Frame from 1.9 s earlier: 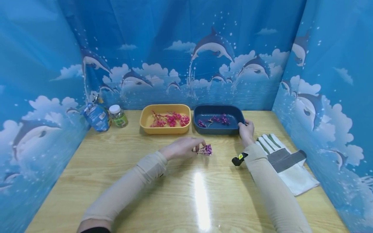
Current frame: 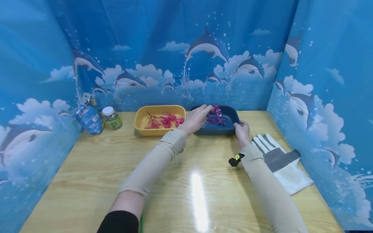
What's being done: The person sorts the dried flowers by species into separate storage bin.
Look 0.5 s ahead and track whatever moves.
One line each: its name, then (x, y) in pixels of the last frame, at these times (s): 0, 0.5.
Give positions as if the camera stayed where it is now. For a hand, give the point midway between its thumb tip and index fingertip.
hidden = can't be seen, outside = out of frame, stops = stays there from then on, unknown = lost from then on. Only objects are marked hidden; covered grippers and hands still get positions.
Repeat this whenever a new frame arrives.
purple dried flower sprig: (216, 111) (218, 119)

